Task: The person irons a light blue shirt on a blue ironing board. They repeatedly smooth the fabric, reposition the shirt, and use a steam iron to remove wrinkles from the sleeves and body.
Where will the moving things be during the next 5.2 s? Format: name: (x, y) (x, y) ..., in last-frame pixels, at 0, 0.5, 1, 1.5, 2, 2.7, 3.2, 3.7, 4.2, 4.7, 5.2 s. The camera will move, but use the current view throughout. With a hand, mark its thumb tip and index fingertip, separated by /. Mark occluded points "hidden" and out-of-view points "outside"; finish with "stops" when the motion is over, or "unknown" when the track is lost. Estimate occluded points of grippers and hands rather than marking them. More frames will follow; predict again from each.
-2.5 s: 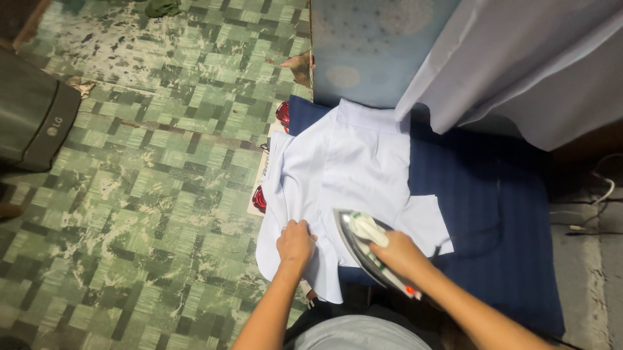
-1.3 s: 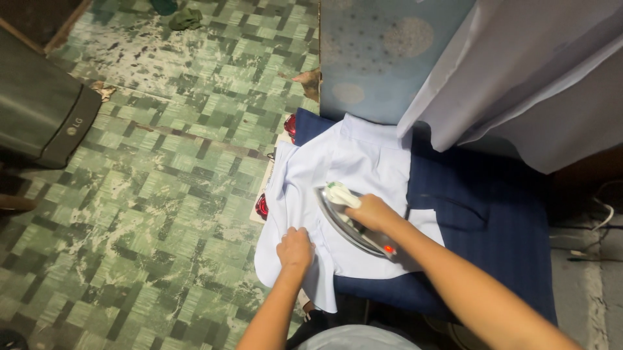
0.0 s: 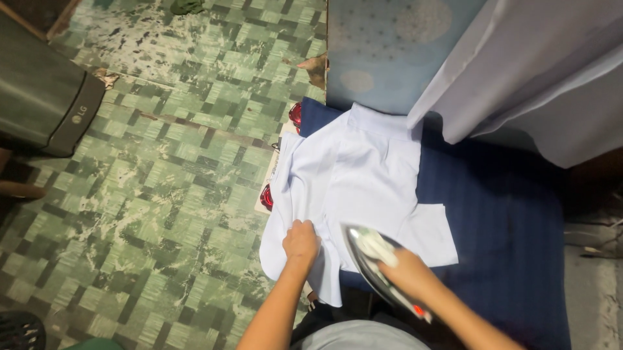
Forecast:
white and silver steam iron: (385, 269) (353, 229) (353, 228) (357, 237) (359, 216) (371, 220) (380, 266) (351, 229) (396, 259) (374, 219) (418, 252)
right hand: (380, 263)/(383, 264) (349, 220)/(353, 224) (346, 219)/(351, 219) (350, 228)/(355, 230) (352, 208)/(359, 211) (363, 210)/(367, 209) (374, 263)/(379, 261) (344, 219)/(348, 222) (393, 252)/(391, 253) (368, 208)/(371, 211) (416, 244)/(417, 244)

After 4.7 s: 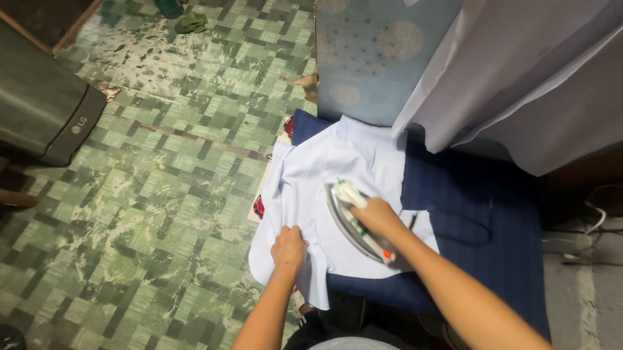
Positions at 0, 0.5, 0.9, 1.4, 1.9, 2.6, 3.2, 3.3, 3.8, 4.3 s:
white and silver steam iron: (360, 222) (403, 254) (464, 272) (524, 208) (516, 208) (516, 208) (516, 208) (516, 208) (516, 208) (496, 207)
light blue shirt: (334, 199) (340, 202) (344, 203) (342, 202) (343, 202) (332, 183) (346, 175) (351, 194) (358, 205) (358, 207)
left hand: (305, 241)/(299, 238) (309, 241)/(303, 238) (315, 243)/(307, 236) (340, 272)/(341, 272) (335, 257)/(336, 258) (283, 211)/(283, 208) (428, 176)/(421, 160) (423, 215)/(416, 196) (355, 250)/(343, 245) (360, 251)/(350, 249)
right hand: (355, 212)/(358, 215) (402, 247)/(403, 249) (475, 271)/(475, 254) (531, 227)/(538, 215) (493, 237)/(504, 227) (360, 253)/(358, 243) (418, 255)/(407, 252) (429, 270)/(418, 270) (481, 251)/(493, 247) (500, 218)/(507, 219)

